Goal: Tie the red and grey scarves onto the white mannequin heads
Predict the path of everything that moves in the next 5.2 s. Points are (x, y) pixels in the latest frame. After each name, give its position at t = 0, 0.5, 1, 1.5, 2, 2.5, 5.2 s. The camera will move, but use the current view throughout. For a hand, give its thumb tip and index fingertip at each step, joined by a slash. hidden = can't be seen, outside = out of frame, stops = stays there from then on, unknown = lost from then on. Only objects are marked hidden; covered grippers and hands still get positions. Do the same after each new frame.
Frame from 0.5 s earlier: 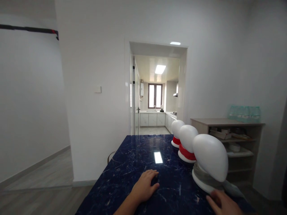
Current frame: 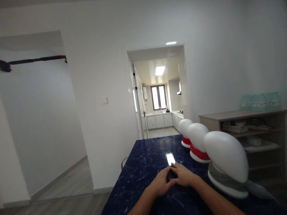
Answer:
grey scarf: (226, 181) (226, 181) (226, 181) (226, 181) (226, 181) (226, 181) (219, 176)
left hand: (175, 184)/(172, 168) (178, 183)/(174, 165) (177, 182)/(174, 166) (176, 181)/(174, 166) (175, 181)/(173, 166) (175, 181)/(173, 167) (173, 179)/(174, 174)
right hand: (172, 183)/(168, 168) (171, 181)/(168, 168) (171, 181)/(168, 169) (171, 180)/(168, 169) (172, 180)/(168, 169) (172, 180)/(168, 169) (225, 174)/(226, 164)

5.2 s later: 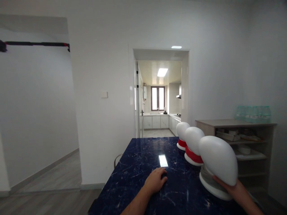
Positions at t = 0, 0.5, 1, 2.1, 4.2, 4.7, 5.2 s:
white mannequin head: (217, 164) hidden hidden (155, 145) stops
grey scarf: (211, 179) hidden hidden (194, 174) (215, 200) (191, 192) (177, 194)
left hand: (166, 179)/(168, 174) (166, 178)/(168, 172) (153, 164)/(151, 154) (154, 170)/(155, 163) (163, 202)/(165, 195) (149, 168)/(147, 162) (156, 163)/(147, 152)

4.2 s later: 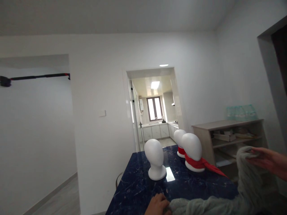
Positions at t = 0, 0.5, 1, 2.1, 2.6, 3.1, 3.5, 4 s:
white mannequin head: (155, 158) (155, 158) (155, 156) (131, 153) stops
white mannequin head: (192, 150) (192, 150) (192, 150) (192, 150) (192, 150) (194, 150) (189, 150) (157, 157)
grey scarf: (220, 204) (196, 200) (183, 206) stops
coral red scarf: (201, 164) (201, 164) (201, 164) (201, 164) (201, 164) (198, 163) (194, 163) (166, 169)
left hand: outside/(171, 209) (151, 181)/(149, 175) (158, 175)/(149, 165) (134, 161)/(129, 156) unknown
right hand: (254, 147)/(248, 152) (156, 189)/(157, 189) (193, 164)/(195, 170) (198, 171)/(200, 175) (199, 170)/(201, 173) (203, 162)/(204, 159) (197, 160)/(195, 155) (167, 168)/(167, 167)

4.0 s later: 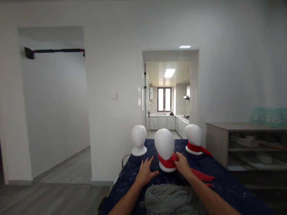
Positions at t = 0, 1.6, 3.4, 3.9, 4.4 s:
white mannequin head: (165, 148) (164, 151) hidden hidden (132, 150)
coral red scarf: (174, 162) (215, 188) (178, 191) stops
right hand: (175, 161)/(175, 160) (270, 184)/(261, 185) (214, 182)/(213, 180) (214, 183)/(213, 180) (216, 183)/(214, 181)

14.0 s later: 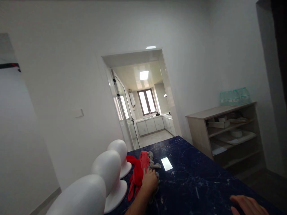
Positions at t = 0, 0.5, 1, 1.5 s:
grey scarf: (153, 167) (147, 166) (144, 182) (144, 182)
bright red scarf: (136, 173) (130, 174) stops
left hand: (157, 179)/(157, 174) (152, 178)/(154, 173) (176, 197)/(174, 185) (171, 197)/(171, 185)

